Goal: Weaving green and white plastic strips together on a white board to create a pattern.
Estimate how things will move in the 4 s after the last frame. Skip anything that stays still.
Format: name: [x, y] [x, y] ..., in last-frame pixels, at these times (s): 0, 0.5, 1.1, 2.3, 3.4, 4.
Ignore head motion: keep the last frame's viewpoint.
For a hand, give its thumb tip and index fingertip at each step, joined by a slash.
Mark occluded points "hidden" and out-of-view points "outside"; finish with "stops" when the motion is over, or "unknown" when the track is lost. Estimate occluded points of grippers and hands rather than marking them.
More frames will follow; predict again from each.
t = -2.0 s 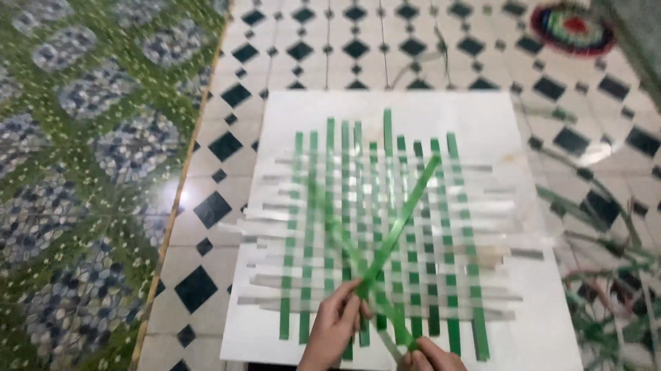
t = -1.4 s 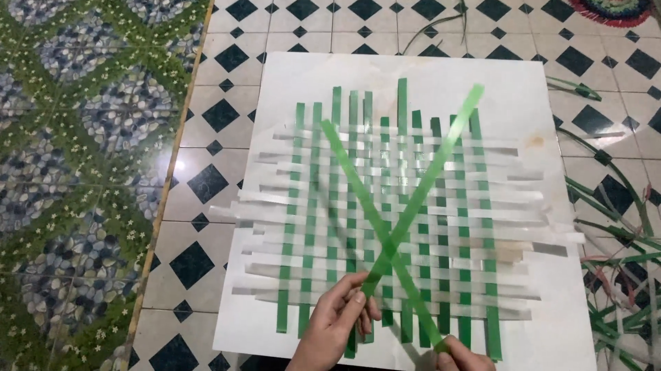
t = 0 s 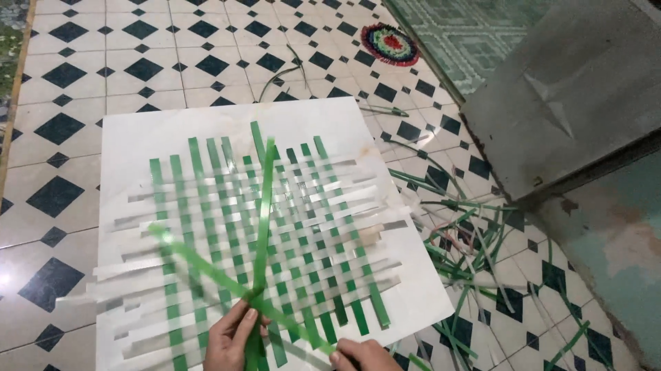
green plastic strip: [248, 296] [268, 276] [266, 265] [267, 286] [258, 299] [302, 269]
left hand: [253, 312]/[255, 292] [251, 314]/[249, 294] [251, 314]/[253, 293] [252, 312]/[257, 289] [249, 314]/[264, 319] [247, 318]/[255, 293]
right hand: [328, 351]/[347, 365] [336, 337]/[338, 348] [341, 321]/[339, 334] [350, 331]/[349, 341] [343, 350]/[354, 369] [355, 342]/[351, 341]

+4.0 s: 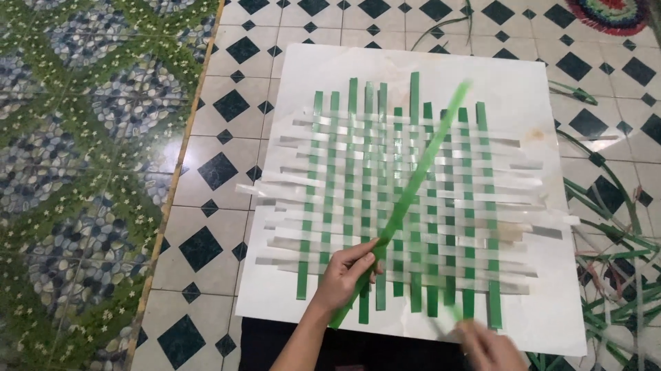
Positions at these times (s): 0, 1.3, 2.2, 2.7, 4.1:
green plastic strip: [423, 235] [420, 230] [422, 232] [419, 225] [406, 243]
right hand: [460, 326]/[452, 322] [460, 315]/[463, 343] [465, 324]/[473, 314] [464, 322]/[471, 319] [455, 333]/[448, 326]

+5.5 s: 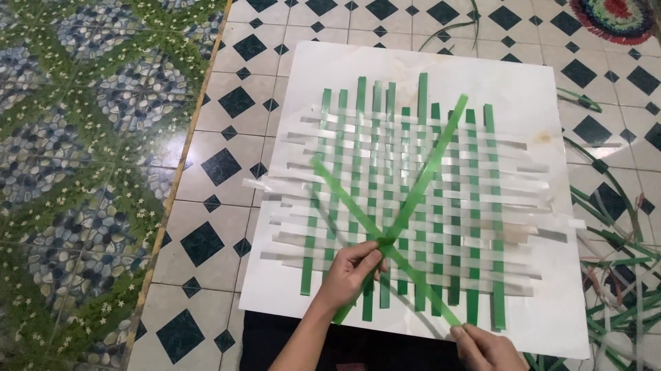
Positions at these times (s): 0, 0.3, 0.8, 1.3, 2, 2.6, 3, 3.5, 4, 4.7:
green plastic strip: [387, 246] [449, 226] [386, 242] [400, 238] [432, 231] [390, 247] [389, 243] [452, 220] [415, 236] [430, 226]
left hand: [381, 252]/[387, 267] [379, 253]/[390, 237] [382, 252]/[389, 265] [379, 254]/[391, 237] [379, 254]/[390, 238] [380, 253]/[385, 265] [379, 254]/[390, 250] [379, 254]/[390, 237] stops
right hand: [453, 327]/[463, 356] [475, 318]/[469, 314] [458, 327]/[468, 358] [466, 325]/[465, 349] [478, 325]/[471, 343] [463, 337]/[460, 354] [456, 332]/[466, 360] [478, 318]/[481, 350] [469, 329]/[458, 346] [476, 326]/[473, 323]

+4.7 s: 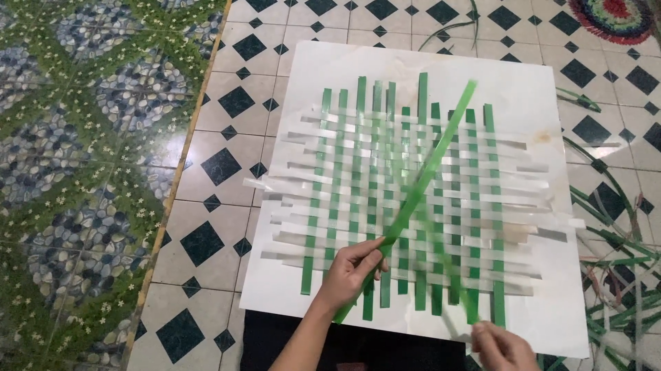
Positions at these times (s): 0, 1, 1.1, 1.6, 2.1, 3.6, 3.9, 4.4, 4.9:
green plastic strip: [431, 227] [389, 244] [432, 229] [392, 243] [435, 227] [414, 243] [432, 232] [396, 242] [397, 242]
right hand: [477, 327]/[474, 323] [462, 336]/[466, 361] [471, 332]/[466, 332] [464, 335]/[464, 360] [471, 329]/[473, 329] [468, 327]/[458, 339] [472, 325]/[466, 346] [466, 334]/[463, 360] [465, 335]/[460, 354]

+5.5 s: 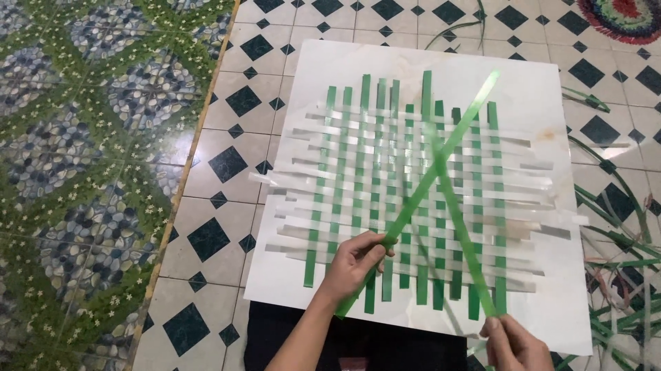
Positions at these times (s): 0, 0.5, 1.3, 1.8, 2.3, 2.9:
green plastic strip: [416, 199] [417, 200] [414, 202] [418, 201] [419, 202] [411, 212]
green plastic strip: [456, 217] [461, 219] [453, 217] [467, 210] [464, 212] [391, 252]
left hand: [384, 248]/[395, 241] [385, 249]/[396, 243] [384, 250]/[395, 241] [386, 249]/[397, 241] [385, 250]/[397, 242] [386, 251]/[391, 262]
right hand: [491, 317]/[483, 346] [493, 318]/[493, 351] [487, 323]/[480, 350] [492, 321]/[485, 349] [490, 319]/[486, 349] [458, 335]/[464, 360]

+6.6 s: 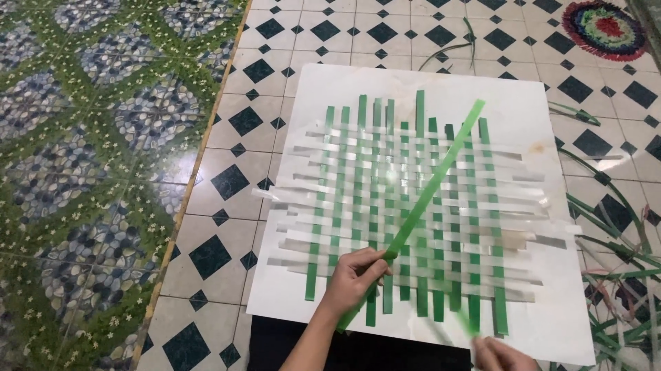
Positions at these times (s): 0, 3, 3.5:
green plastic strip: [415, 214] [406, 222] [405, 224]
left hand: [387, 262]/[394, 269] [383, 263]/[392, 262] [383, 262]/[393, 255]

